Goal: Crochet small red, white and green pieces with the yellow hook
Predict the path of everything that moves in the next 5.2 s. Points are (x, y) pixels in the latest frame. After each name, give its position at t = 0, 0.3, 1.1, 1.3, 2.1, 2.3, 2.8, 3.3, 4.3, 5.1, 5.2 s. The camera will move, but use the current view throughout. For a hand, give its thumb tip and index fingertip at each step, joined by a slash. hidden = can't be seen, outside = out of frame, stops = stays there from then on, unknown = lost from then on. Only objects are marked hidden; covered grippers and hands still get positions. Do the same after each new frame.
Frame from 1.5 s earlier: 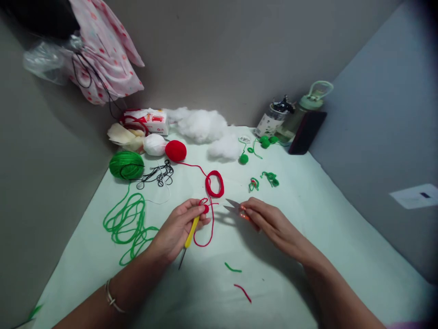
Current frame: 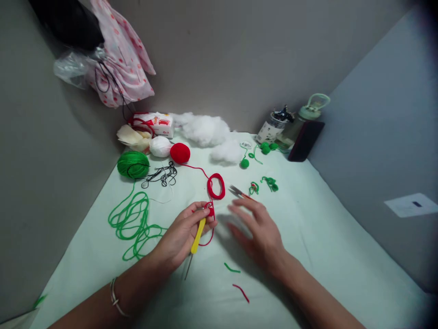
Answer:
yellow crochet hook: (198, 237) (209, 261) outside outside outside outside outside outside (339, 327) (333, 317) (333, 318)
small red crochet piece: (210, 210) (211, 216) outside hidden outside outside outside outside outside (317, 322) (316, 322)
coiled red yarn: (216, 186) (216, 186) (216, 186) (212, 198) (171, 200) stops
left hand: (213, 211)/(207, 207) (217, 219)/(213, 214) (255, 319)/(256, 282) (210, 265)/(214, 234) unknown
right hand: (232, 221)/(226, 207) (212, 247)/(200, 242) outside unknown

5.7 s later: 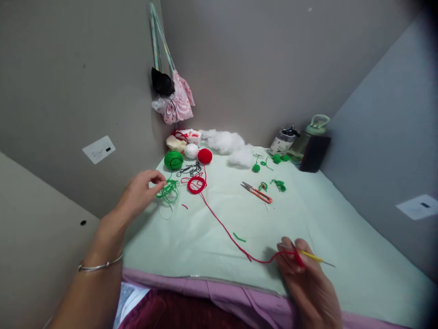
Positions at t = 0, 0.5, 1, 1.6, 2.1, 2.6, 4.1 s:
yellow crochet hook: (310, 256) (310, 255) (309, 255) (298, 264) (281, 257) hidden hidden
small red crochet piece: (299, 260) (298, 258) (297, 259) (289, 284) (274, 279) hidden hidden
loose green yarn: (168, 191) (160, 162) (167, 179) stops
white yarn strand: hidden hidden hidden (209, 207) (193, 209) (211, 214) (207, 236)
left hand: (166, 183)/(164, 186) (151, 147)/(151, 153) (163, 203)/(162, 204) (214, 221)/(211, 222) (200, 207)/(195, 212) (245, 224)/(238, 228) (264, 241)/(272, 223)
right hand: (294, 252)/(299, 257) (291, 255)/(299, 257) (293, 253)/(297, 256) (291, 271)/(282, 271) (273, 264)/(264, 269) unknown

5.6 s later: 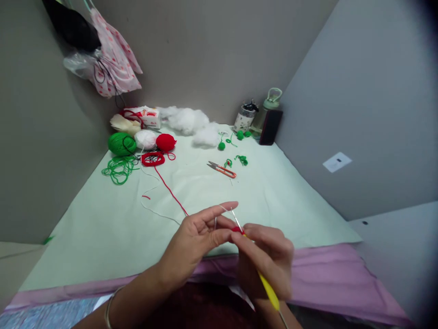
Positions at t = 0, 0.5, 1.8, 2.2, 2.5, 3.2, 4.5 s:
yellow crochet hook: hidden (274, 232) (274, 228) (263, 240) (235, 265) (263, 225) (284, 244)
small red crochet piece: (237, 231) (224, 228) (217, 224) (227, 226) (220, 221) (226, 230) (220, 228)
left hand: (238, 229)/(238, 204) (228, 220)/(228, 198) (224, 215)/(226, 203) (231, 221)/(227, 201) (226, 214)/(226, 202) (232, 228)/(228, 205) (223, 227)/(230, 212)

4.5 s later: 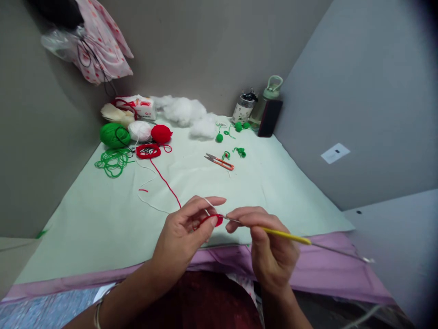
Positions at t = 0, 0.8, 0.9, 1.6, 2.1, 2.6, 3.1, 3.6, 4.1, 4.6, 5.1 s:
yellow crochet hook: (282, 234) (283, 229) (286, 230) (277, 241) (267, 256) (257, 203) (255, 211) (253, 210) (258, 209) (270, 217) (273, 228)
small red crochet piece: (217, 219) (219, 221) (220, 222) (214, 217) (222, 217) (234, 214) (232, 227) (241, 246) (240, 244) (228, 229) (224, 219)
left hand: (220, 219)/(227, 203) (222, 216)/(225, 201) (222, 217)/(225, 202) (220, 215)/(219, 202) (226, 214)/(220, 196) (223, 207)/(224, 189) (228, 224)/(224, 192) (230, 238)/(235, 212) (232, 235)/(241, 212) (224, 227)/(231, 206) (219, 220)/(224, 201)
right hand: (252, 226)/(239, 225) (259, 223)/(247, 222) (259, 223)/(247, 222) (247, 228)/(234, 226) (236, 225)/(229, 221) (248, 202)/(239, 207) (245, 212)/(238, 220) (250, 221)/(241, 234) (254, 217)/(244, 228) (249, 219)/(240, 225) (244, 221)/(236, 223)

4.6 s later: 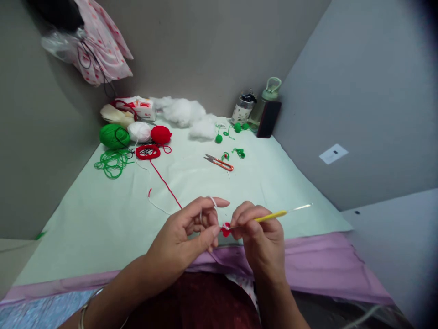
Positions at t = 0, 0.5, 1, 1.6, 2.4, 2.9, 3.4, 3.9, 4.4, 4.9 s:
yellow crochet hook: (268, 217) (271, 228) (263, 211) (258, 218) (264, 257) (248, 267) (270, 245) (262, 227) (271, 218) (265, 218)
small red crochet piece: (227, 229) (222, 220) (229, 225) (227, 236) (217, 226) (216, 217) (216, 220) (223, 223) (213, 217) (219, 224)
left hand: (222, 227)/(229, 207) (218, 220)/(223, 201) (220, 229)/(227, 206) (222, 230)/(226, 211) (208, 220)/(230, 211) (221, 216)/(214, 189) (222, 216)/(220, 193) (226, 220)/(223, 194) (220, 211)/(222, 197) (223, 218)/(225, 200)
right hand: (248, 219)/(239, 225) (242, 221)/(235, 223) (248, 208)/(239, 216) (239, 222)/(230, 226) (226, 234)/(220, 229) (226, 240)/(218, 221) (240, 231)/(228, 221) (237, 217)/(228, 215) (249, 215)/(239, 214) (246, 215)/(236, 215)

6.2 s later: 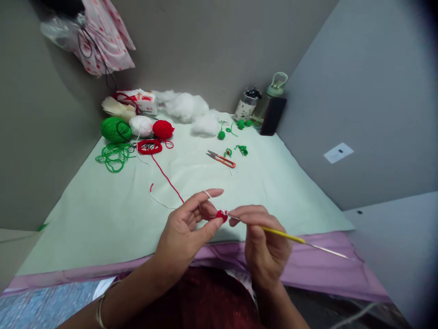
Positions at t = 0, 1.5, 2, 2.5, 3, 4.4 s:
yellow crochet hook: (281, 234) (243, 266) (275, 218) (244, 256) (265, 220) (271, 213)
left hand: (225, 217)/(222, 193) (231, 221)/(228, 194) (223, 214)/(225, 195) (227, 211)/(226, 194) (230, 220)/(229, 198) (228, 225)/(226, 195)
right hand: (250, 226)/(238, 222) (227, 231)/(222, 224) (253, 216)/(243, 217) (225, 225)/(221, 215) (240, 213)/(233, 213) (259, 214)/(248, 216)

